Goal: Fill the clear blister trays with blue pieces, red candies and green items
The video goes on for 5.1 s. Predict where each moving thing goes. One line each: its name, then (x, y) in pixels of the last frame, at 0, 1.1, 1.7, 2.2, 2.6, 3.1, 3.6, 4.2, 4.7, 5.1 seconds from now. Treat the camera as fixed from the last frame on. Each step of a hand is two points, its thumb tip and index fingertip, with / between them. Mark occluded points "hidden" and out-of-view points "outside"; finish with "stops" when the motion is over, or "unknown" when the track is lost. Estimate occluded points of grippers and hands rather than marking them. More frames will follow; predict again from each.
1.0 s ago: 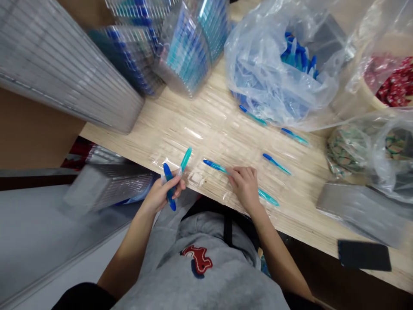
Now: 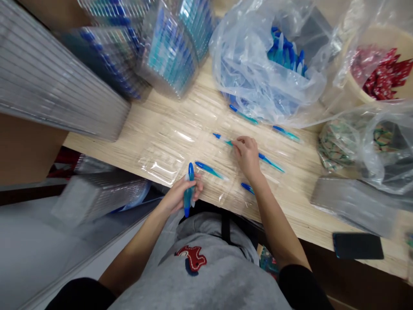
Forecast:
thin blue and teal pen-shaped piece: (224, 139) (223, 140) (224, 142) (220, 141) (220, 142) (217, 135) (221, 146) (237, 161) (227, 144) (224, 142)
blue and teal pen-shaped piece: (190, 183) (199, 172) (200, 173) (197, 172) (195, 170) (198, 170) (193, 171) (246, 177) (248, 165) (239, 162)
blue and teal pen-shaped piece: (187, 201) (200, 189) (197, 185) (193, 180) (193, 177) (199, 178) (190, 177) (228, 180) (232, 173) (225, 170)
left hand: (200, 182)/(201, 177) (212, 177)/(210, 166) (209, 174)/(208, 166) (204, 172)/(207, 167) (202, 169)/(206, 162) (204, 168)/(206, 161) (200, 171)/(205, 167) unknown
right hand: (234, 144)/(229, 143) (236, 147)/(230, 144) (227, 148)/(224, 145) (216, 146)/(217, 142) (216, 145)/(218, 141) (213, 142)/(215, 137) (202, 142)/(204, 141) (236, 174)/(238, 181) (240, 164)/(238, 168) (232, 162)/(232, 164)

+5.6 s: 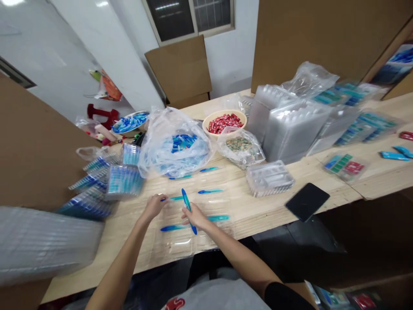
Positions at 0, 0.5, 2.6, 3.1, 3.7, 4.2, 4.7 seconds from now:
thin blue and teal pen-shaped piece: (172, 199) (215, 168) hidden (220, 152) stops
blue and teal pen-shaped piece: (187, 205) (232, 209) (230, 195) (219, 199) (177, 197) (174, 201) (174, 201)
blue and teal pen-shaped piece: (192, 220) (230, 232) (207, 197) (207, 197) (205, 194) (203, 191) (196, 194)
left hand: (165, 201)/(166, 201) (213, 167)/(213, 170) unknown
right hand: (178, 208)/(184, 210) (226, 208)/(223, 214) (228, 190)/(230, 188) (213, 191)/(218, 191) (176, 195)/(181, 192) (195, 193)/(195, 192) (196, 195)/(199, 201)

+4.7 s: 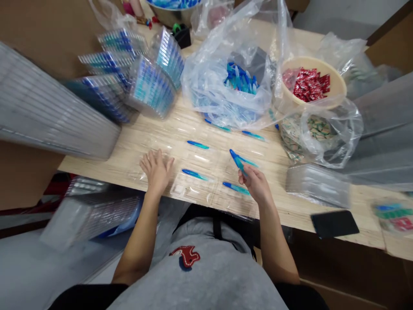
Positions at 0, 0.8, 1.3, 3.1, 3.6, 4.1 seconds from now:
blue and teal pen-shaped piece: (239, 163) (184, 140) (169, 135) stops
left hand: (173, 161)/(162, 152) (169, 171)/(157, 163) (169, 167)/(158, 158) (243, 89)/(237, 89) unknown
right hand: (243, 166)/(240, 171) (191, 148)/(184, 140) (172, 158)/(173, 147) (265, 212)/(266, 205) unknown

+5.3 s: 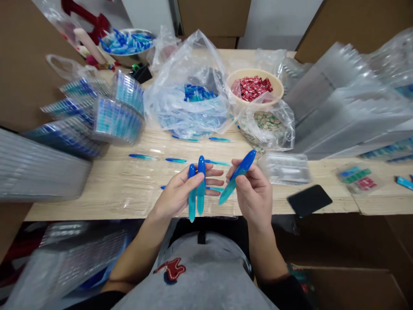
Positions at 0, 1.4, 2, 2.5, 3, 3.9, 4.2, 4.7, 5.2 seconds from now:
blue and teal pen-shaped piece: (192, 193) (182, 221) (143, 199) (136, 182) (134, 188) stops
blue and teal pen-shaped piece: (201, 184) (184, 207) (176, 193) (193, 190) (186, 193) (159, 132) (155, 137) stops
blue and teal pen-shaped piece: (237, 177) (196, 211) (183, 197) (199, 194) (197, 198) (222, 194) (226, 193) (202, 197) (245, 191)
left hand: (207, 174)/(212, 168) (176, 200)/(186, 196) (129, 196)/(132, 194) (126, 181)/(125, 178) (164, 191)/(168, 177) (151, 129)/(156, 129) (156, 139)/(155, 131) (188, 138)/(190, 133) (176, 178)/(169, 163)
right hand: (237, 174)/(233, 162) (189, 220)/(191, 217) (169, 206)/(176, 209) (186, 201)/(194, 201) (186, 211)/(192, 210) (219, 196)/(221, 193) (222, 193)/(222, 185) (206, 195)/(197, 188) (241, 193)/(237, 181)

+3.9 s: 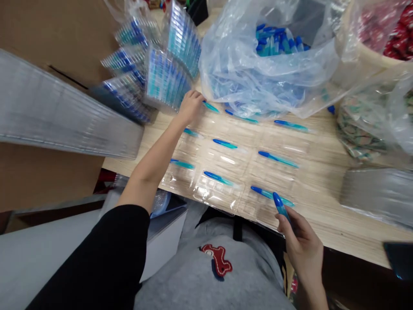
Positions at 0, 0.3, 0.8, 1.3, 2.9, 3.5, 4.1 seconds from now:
blue and teal pen-shaped piece: (283, 212) (291, 215) (249, 200) (321, 221) outside hidden (412, 233)
clear blister tray: hidden hidden hidden hidden outside hidden (340, 202)
left hand: (202, 101)/(206, 101) (205, 115)/(204, 104) (246, 120)/(248, 113) (224, 171)/(218, 150) outside unknown
right hand: (279, 216)/(279, 208) (283, 211)/(284, 200) (255, 200)/(245, 188) (312, 219)/(311, 203) outside unknown

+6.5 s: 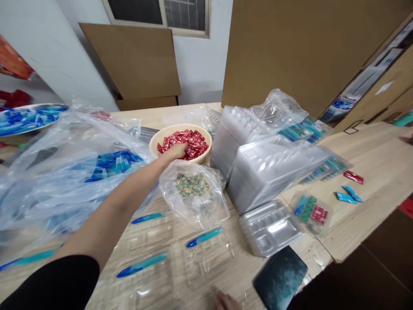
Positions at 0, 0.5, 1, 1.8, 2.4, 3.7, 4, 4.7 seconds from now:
red wrapped candy: hidden hidden (167, 117) outside (147, 244) (137, 246) stops
red wrapped candy: hidden hidden hidden (142, 296) (168, 302) (73, 270) stops
left hand: (187, 151)/(186, 149) (189, 146)/(194, 146) (161, 131)/(159, 130) (106, 308)/(113, 308) (144, 246)/(149, 244) outside outside outside

